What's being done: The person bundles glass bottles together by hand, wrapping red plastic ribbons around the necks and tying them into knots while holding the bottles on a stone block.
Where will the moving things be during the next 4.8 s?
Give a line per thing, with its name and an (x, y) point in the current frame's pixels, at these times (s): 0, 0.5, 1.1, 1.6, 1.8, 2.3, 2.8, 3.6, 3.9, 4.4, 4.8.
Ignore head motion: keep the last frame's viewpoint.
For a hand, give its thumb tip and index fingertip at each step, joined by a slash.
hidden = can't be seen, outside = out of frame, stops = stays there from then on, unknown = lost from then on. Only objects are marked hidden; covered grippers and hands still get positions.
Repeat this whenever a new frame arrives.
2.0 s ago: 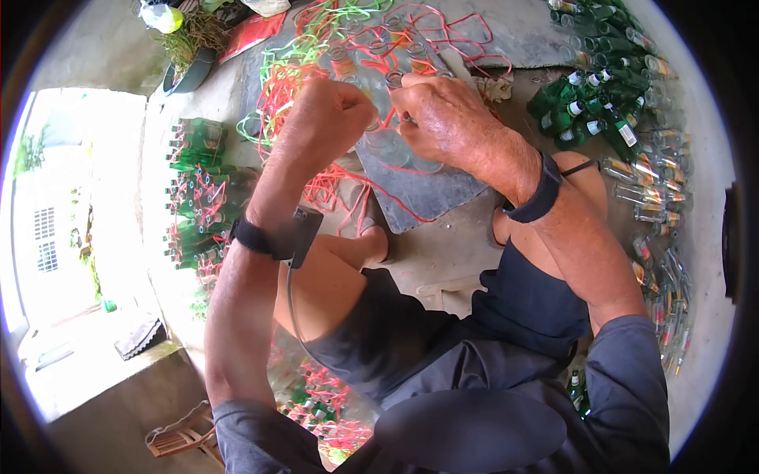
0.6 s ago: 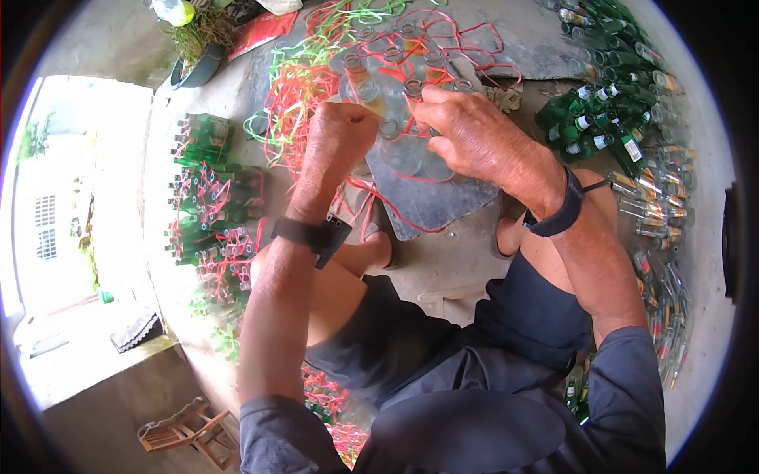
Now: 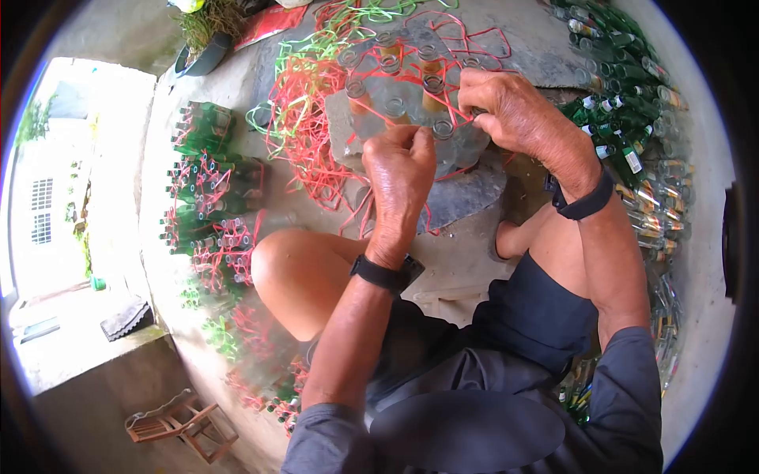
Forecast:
red plastic ribbon: (444, 116) (455, 123) (445, 123) (444, 125) (441, 127) (441, 129) (436, 125) (429, 124) (428, 123) stops
left hand: (422, 130)/(421, 135) (428, 134)/(423, 136) (438, 127)/(437, 132) (442, 128)/(443, 124) (437, 133)/(436, 128) (433, 137)/(435, 133) (433, 130)/(434, 129) (428, 124)/(430, 136) (424, 126)/(430, 137) stops
right hand: (483, 116)/(473, 106) (487, 120)/(482, 92) (483, 105)/(477, 84) (482, 97)/(471, 74) (482, 95)/(472, 74) (485, 95)/(473, 75) (457, 111)/(444, 104) (459, 111)/(432, 127) (462, 114)/(438, 125) (448, 115)/(441, 118) (458, 91)/(448, 85)

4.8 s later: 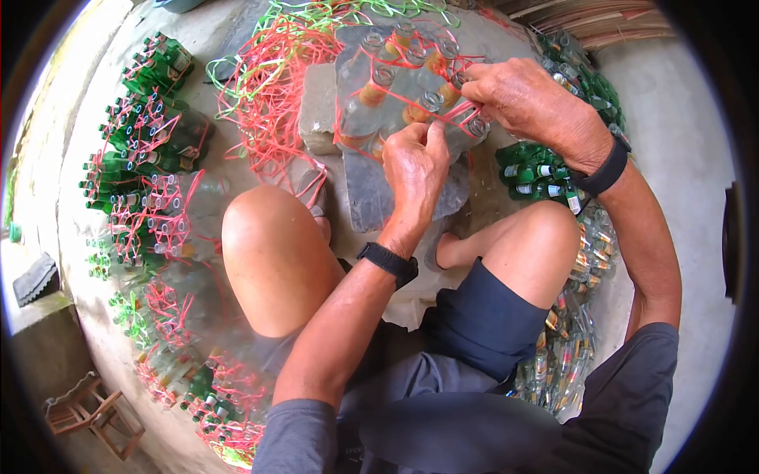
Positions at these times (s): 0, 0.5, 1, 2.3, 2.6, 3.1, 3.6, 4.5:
left hand: (438, 123)/(434, 138) (440, 121)/(439, 136) (440, 120)/(443, 135) (432, 130)/(438, 142) (432, 132)/(437, 140) (425, 131)/(430, 142) (422, 123)/(416, 135) (440, 83)/(430, 85)
right hand: (487, 105)/(480, 96) (484, 84)/(495, 77) (468, 64)/(471, 63) (466, 72)/(458, 80) (476, 67)/(470, 61) (460, 126)/(469, 115) stops

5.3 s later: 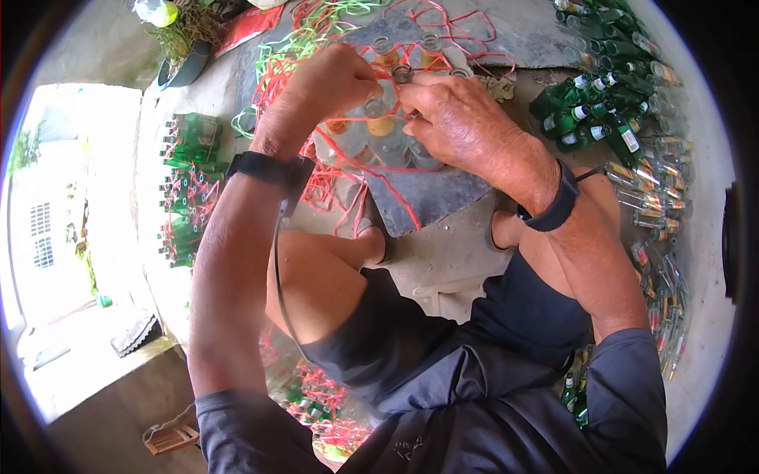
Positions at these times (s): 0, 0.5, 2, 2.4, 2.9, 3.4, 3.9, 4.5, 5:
red plastic ribbon: (382, 115) (385, 115) (374, 121) (370, 120) (369, 120) (368, 120) (371, 120) (370, 120) (351, 120)
left hand: (373, 86)/(364, 85) (353, 94)/(349, 93) (348, 121)/(347, 114) (350, 129)/(350, 125) (348, 125)/(350, 120) (349, 123)/(350, 119) (352, 120)/(351, 120) (349, 120)/(347, 121) (346, 119)/(344, 121)
right hand: (417, 121)/(414, 109) (417, 122)/(416, 111) (398, 116)/(402, 102) (397, 117)/(395, 107) (396, 117)/(393, 111) (400, 117)/(392, 114) (397, 118)/(394, 115) (399, 116)/(397, 109) (373, 114)/(356, 111)

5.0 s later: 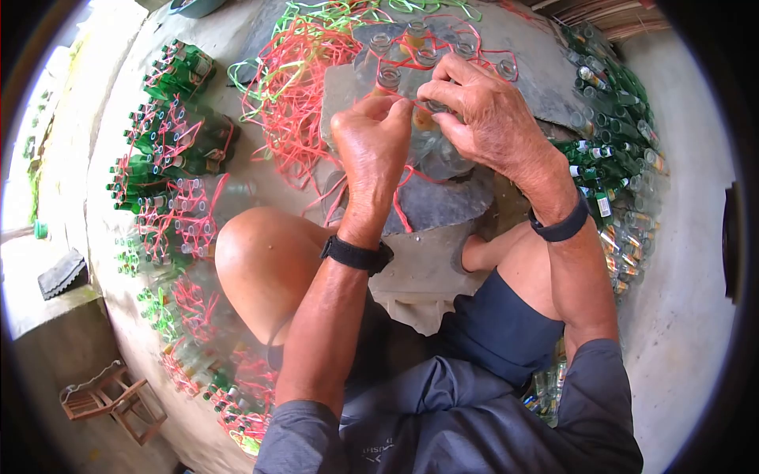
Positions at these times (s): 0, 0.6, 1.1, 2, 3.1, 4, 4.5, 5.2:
red plastic ribbon: (414, 103) (415, 105) (416, 105) (417, 104) (411, 99) (423, 83) stops
left hand: (407, 100)/(396, 102) (401, 106)/(396, 108) (408, 107)/(409, 105) (413, 107)/(410, 109) (402, 100)/(399, 117) (405, 97)/(411, 109) (409, 99)/(419, 110) (408, 98)/(419, 110)
right hand: (446, 108)/(431, 97) (439, 108)/(433, 97) (444, 92)/(430, 84) (439, 91)/(418, 103) (440, 92)/(429, 89) (446, 53)/(456, 43) (437, 41)/(443, 32) (426, 41)/(436, 40)

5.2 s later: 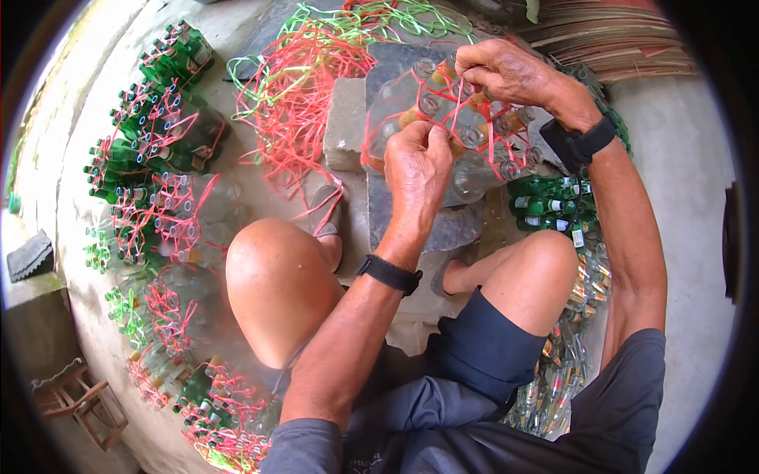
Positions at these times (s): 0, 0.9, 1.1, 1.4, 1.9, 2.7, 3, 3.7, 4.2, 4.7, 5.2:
red plastic ribbon: (453, 116) (454, 117) (455, 117) (456, 118) (452, 116) (459, 113) (448, 118) (438, 126) (442, 124) (443, 125) (437, 127)
left hand: (438, 128)/(443, 141) (443, 125)/(443, 137) (443, 127)/(443, 138) (441, 125)/(442, 139) (441, 126)/(442, 140) (423, 131)/(429, 139) (426, 131)/(430, 138) (425, 135)/(427, 143) (420, 135)/(420, 138) (424, 125)/(423, 123) (422, 126)/(416, 128)
right hand: (464, 77)/(472, 76) (482, 83)/(481, 74) (481, 83)/(479, 75) (482, 85)/(480, 77) (458, 75)/(455, 69) (470, 76)/(461, 66) (474, 67)/(462, 50) (462, 99)/(451, 81) (476, 103)/(470, 84) (476, 133)/(475, 126) (459, 148)/(467, 138)

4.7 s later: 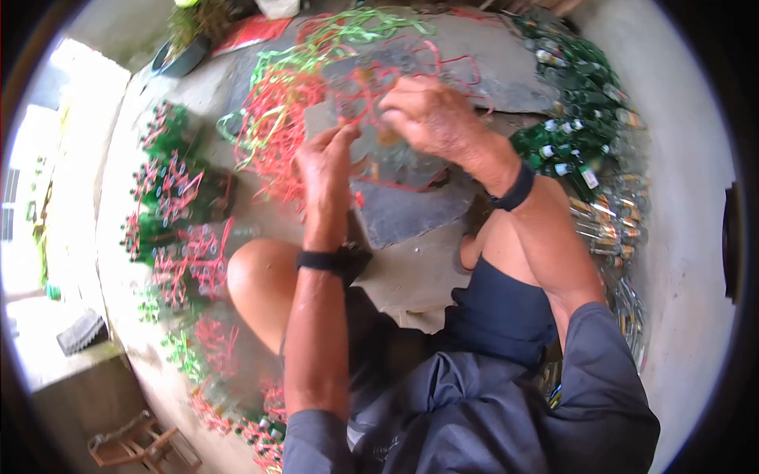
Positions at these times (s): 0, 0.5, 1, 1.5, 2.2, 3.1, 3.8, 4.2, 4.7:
left hand: (351, 124)/(356, 123) (351, 125)/(353, 128) (353, 112)/(356, 120) (356, 109)/(359, 117) (365, 109)/(365, 119) (356, 106)/(360, 121) (358, 111)/(358, 123) stops
right hand: (393, 112)/(391, 107) (390, 130)/(390, 119) (395, 124)/(391, 117) (398, 125)/(392, 114) (398, 117)/(402, 113) (399, 124)/(401, 115) (397, 122)/(400, 117) (403, 112)/(395, 98) (394, 107)/(382, 94)

